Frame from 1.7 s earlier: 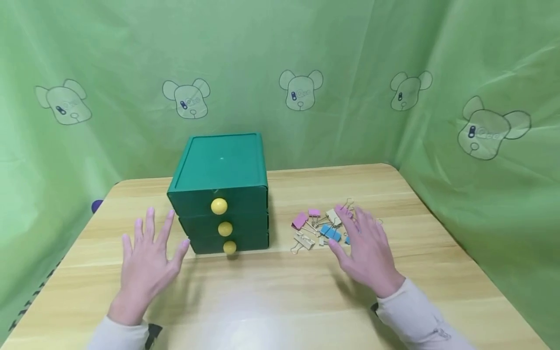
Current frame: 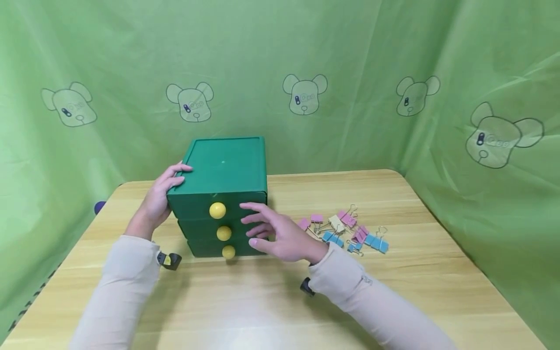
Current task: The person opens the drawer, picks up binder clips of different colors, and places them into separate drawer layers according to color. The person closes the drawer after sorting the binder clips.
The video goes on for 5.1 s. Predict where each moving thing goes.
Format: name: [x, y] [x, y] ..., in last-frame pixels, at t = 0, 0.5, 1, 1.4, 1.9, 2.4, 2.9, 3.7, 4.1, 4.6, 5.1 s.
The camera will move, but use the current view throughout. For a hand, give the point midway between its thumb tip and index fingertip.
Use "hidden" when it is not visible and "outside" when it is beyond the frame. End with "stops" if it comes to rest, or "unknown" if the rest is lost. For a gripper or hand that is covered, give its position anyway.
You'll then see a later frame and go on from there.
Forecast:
green top drawer with yellow knob: [218, 205] [218, 205] [217, 205] [217, 210] [216, 217] [213, 224] [212, 231] stops
right hand: [258, 221] [240, 217] [234, 218] [234, 222] [232, 236] [230, 252] [229, 270] [230, 278] [231, 285] [246, 287] [273, 258]

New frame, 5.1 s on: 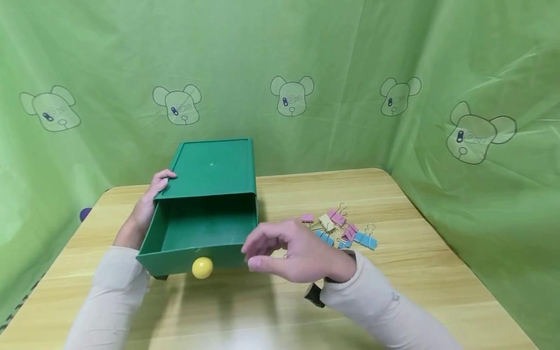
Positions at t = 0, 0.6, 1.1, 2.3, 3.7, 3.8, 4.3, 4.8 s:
right hand: [263, 257] [292, 231] [310, 226] [348, 219] [357, 231] [357, 231] [357, 230] [358, 226]

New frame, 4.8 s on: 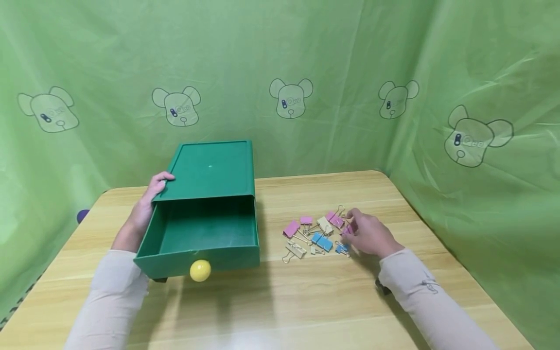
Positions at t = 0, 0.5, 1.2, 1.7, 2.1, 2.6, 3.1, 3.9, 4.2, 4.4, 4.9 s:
large pink binder clip: [348, 228] [344, 224] [336, 220] [329, 216] [323, 213] [317, 207] [311, 205] [302, 203] [296, 203] [294, 203] [290, 203]
right hand: [357, 228] [355, 223] [347, 218] [341, 213] [337, 212] [330, 207] [325, 204] [314, 204] [310, 204] [307, 205] [303, 204]

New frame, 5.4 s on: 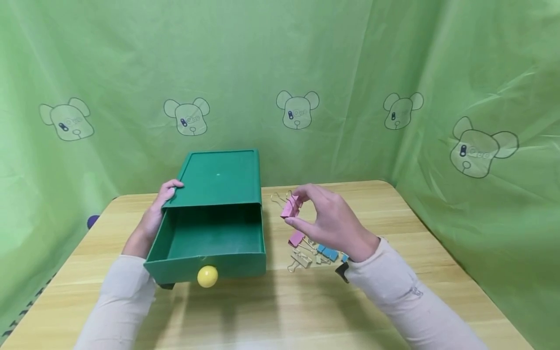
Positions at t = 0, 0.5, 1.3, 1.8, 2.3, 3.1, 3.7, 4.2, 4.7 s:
large pink binder clip: [290, 208] [281, 209] [265, 208] [259, 209] [252, 213] [244, 216] [244, 218] [247, 232] [247, 232]
right hand: [303, 210] [295, 211] [279, 210] [273, 211] [264, 217] [257, 220] [255, 222] [257, 219] [268, 214]

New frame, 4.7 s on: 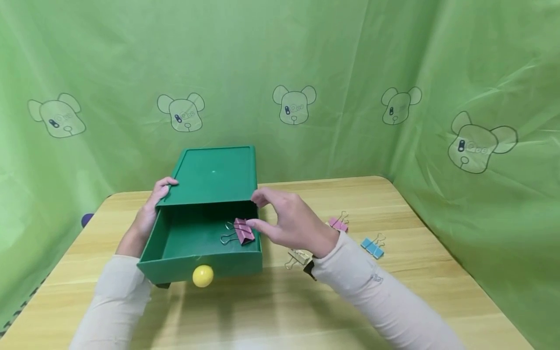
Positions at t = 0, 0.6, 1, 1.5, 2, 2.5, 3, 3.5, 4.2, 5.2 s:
right hand: [264, 212] [280, 208] [288, 205] [295, 206] [298, 214] [299, 220] [302, 224] [303, 227] [302, 230] [303, 238]

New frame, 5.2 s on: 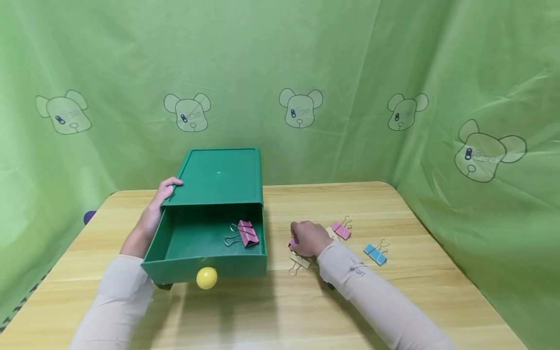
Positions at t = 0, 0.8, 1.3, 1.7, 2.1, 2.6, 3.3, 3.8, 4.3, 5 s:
large pink binder clip: [294, 239] [294, 233] [294, 232] [295, 232] [295, 230] [292, 228] [289, 226] [287, 224] stops
right hand: [306, 241] [305, 231] [306, 231] [307, 231] [306, 230] [303, 228] [300, 225] stops

